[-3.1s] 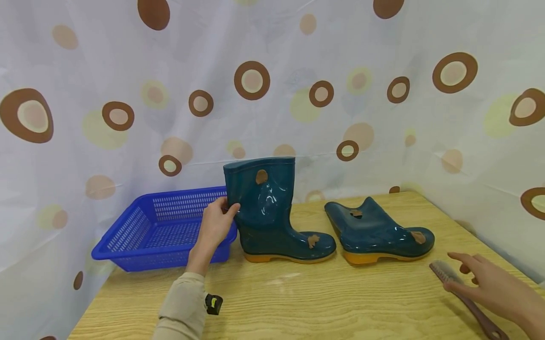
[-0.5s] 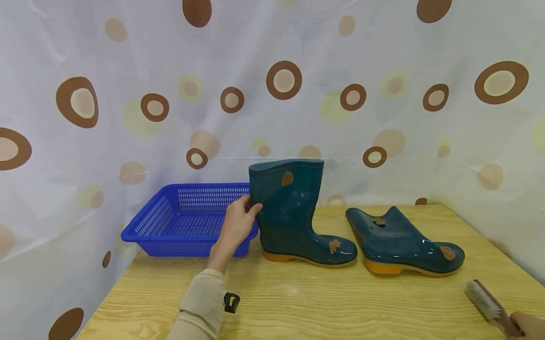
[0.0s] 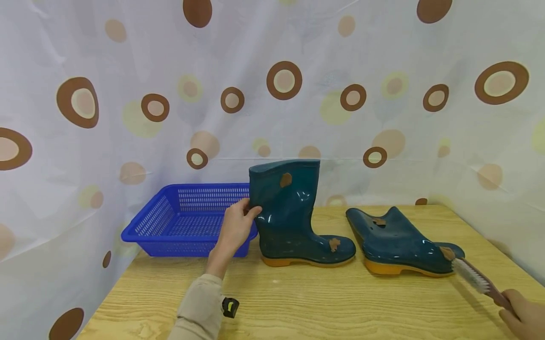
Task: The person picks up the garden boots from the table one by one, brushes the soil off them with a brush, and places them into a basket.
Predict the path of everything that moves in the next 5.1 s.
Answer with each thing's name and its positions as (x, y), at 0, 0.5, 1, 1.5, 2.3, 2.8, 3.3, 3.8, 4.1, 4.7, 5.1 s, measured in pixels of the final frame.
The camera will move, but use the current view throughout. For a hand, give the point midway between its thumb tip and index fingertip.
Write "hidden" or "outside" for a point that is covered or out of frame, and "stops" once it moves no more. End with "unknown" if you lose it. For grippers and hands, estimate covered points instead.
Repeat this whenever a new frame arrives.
pink scrubbing brush: hidden (469, 263) (448, 247) (420, 231) (393, 218) (378, 216) (366, 213) (354, 209) (347, 207) (333, 205) (327, 206)
left hand: (267, 204) (267, 208) (268, 210) (268, 210) (268, 210) (269, 212) (270, 216) stops

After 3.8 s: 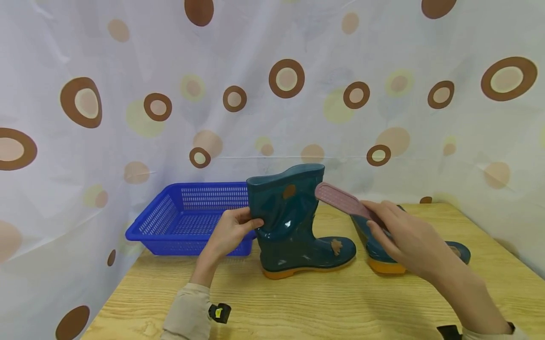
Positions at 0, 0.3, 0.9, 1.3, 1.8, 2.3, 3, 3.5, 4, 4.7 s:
pink scrubbing brush: (358, 208) (351, 205) (336, 204) (331, 205) (327, 207) (326, 209) (327, 211) (327, 216) (330, 206) (328, 201)
right hand: (366, 213) (359, 211) (345, 208) (342, 210) (339, 212) (337, 214) (340, 216) (339, 218) (346, 211) (343, 207)

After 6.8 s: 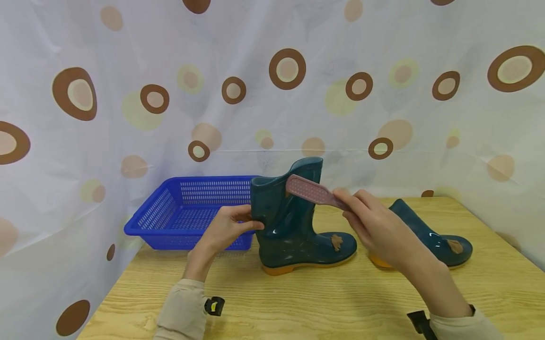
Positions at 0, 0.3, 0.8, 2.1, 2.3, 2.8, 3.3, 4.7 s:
pink scrubbing brush: (328, 197) (326, 199) (326, 208) (326, 203) (326, 205) (330, 203) (330, 197) (332, 198)

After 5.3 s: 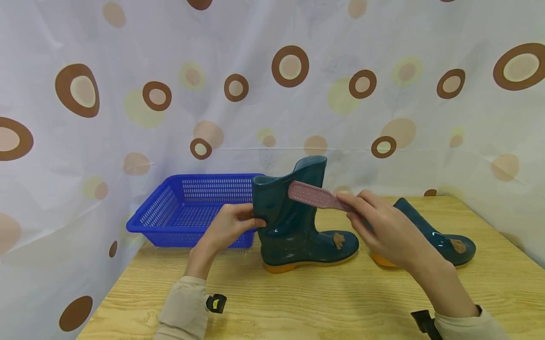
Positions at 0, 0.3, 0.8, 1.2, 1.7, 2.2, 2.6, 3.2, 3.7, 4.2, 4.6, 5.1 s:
pink scrubbing brush: (331, 201) (330, 204) (330, 217) (338, 208) (349, 203) (354, 203) (361, 207) (365, 219) (365, 223) (363, 225) (359, 229) (363, 233)
left hand: (274, 216) (274, 215) (273, 215) (273, 214) (273, 213) (273, 208) stops
right hand: (344, 205) (346, 209) (343, 218) (351, 210) (361, 208) (367, 208) (372, 211) (375, 221) (375, 223) (373, 225) (368, 229) (371, 231)

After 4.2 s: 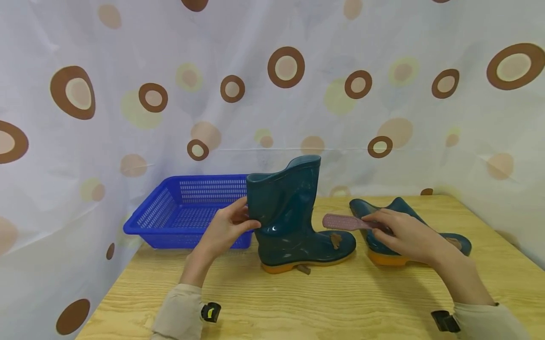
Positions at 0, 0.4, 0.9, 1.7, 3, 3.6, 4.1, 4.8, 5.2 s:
pink scrubbing brush: (359, 224) (356, 229) (359, 232) (369, 233) (362, 232) (369, 232) (366, 223) (364, 232) (371, 235)
right hand: (369, 224) (365, 228) (367, 230) (377, 233) (369, 231) (376, 232) (376, 224) (371, 233) (378, 236)

